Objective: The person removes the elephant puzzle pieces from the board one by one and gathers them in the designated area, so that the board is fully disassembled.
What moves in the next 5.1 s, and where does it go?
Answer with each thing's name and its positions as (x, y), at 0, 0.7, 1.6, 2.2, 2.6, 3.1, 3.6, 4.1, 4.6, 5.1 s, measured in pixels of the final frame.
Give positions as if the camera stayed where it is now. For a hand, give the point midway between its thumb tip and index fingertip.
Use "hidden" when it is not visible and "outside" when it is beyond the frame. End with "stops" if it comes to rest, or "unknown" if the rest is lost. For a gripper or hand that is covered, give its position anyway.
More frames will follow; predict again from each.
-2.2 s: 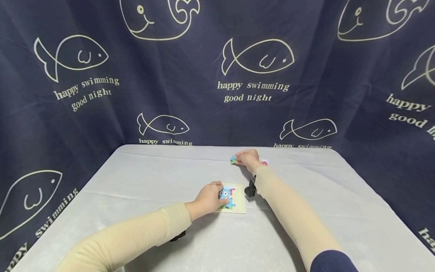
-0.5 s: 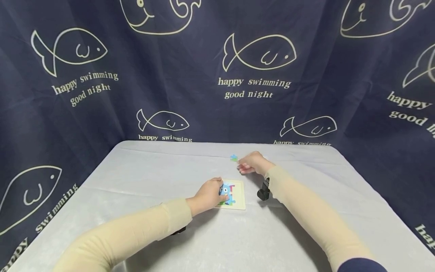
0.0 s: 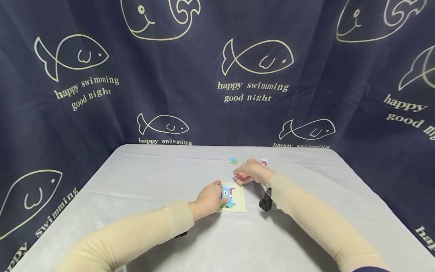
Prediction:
pale blue and pink puzzle piece: (229, 187) (229, 187) (229, 187) (228, 186) (228, 186) (227, 186) (227, 185) (227, 184) (229, 181) (230, 177)
right hand: (239, 175) (237, 188) (237, 191) (238, 186) (239, 186) (235, 186) (234, 186) (234, 185) (237, 181) (237, 178)

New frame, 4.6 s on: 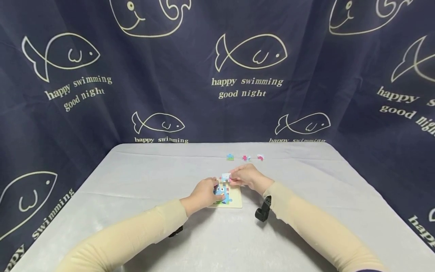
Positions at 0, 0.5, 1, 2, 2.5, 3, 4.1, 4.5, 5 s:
pale blue and pink puzzle piece: (226, 177) (226, 174) (222, 165) (220, 155) (217, 154) (214, 156) stops
right hand: (233, 177) (234, 174) (231, 166) (228, 155) (225, 152) (223, 154) (229, 152) (230, 155) (232, 159)

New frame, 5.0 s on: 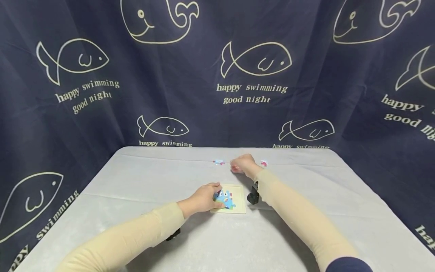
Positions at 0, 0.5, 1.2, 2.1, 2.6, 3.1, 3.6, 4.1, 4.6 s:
blue elephant eye puzzle piece: (227, 196) (227, 196) (227, 196) (227, 196) (227, 196) (226, 195) (225, 193) (227, 188) (235, 185)
right hand: (236, 164) (235, 168) (236, 176) (234, 194) (235, 195) (234, 194) (232, 191) (235, 184) (241, 180)

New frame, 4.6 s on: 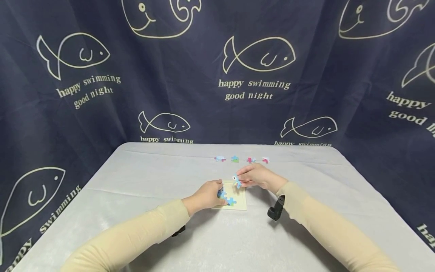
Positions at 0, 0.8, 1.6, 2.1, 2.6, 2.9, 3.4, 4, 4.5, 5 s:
blue elephant eye puzzle piece: (237, 181) (249, 177) (263, 174) (269, 173) stops
right hand: (242, 177) (255, 174) (269, 170) (276, 170) (275, 169) (276, 169) (278, 169) (268, 170) (255, 174) (243, 181)

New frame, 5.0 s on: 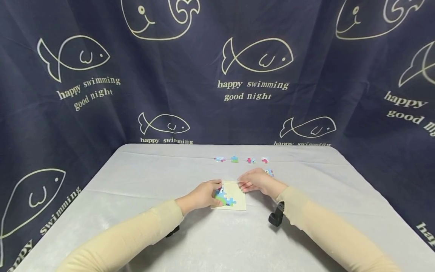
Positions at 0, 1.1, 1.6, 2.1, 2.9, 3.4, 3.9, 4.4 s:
blue and green edge puzzle piece: (229, 202) (229, 202) (229, 202) (229, 201) (229, 198) (232, 189) (241, 180) (249, 173)
right hand: (243, 181) (236, 194) (234, 196) (234, 198) (234, 195) (240, 187) (248, 179) (257, 170)

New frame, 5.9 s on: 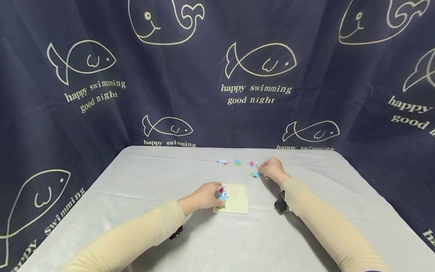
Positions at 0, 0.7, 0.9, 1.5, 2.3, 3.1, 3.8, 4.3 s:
right hand: (263, 172) (254, 174) (246, 178) (231, 190) stops

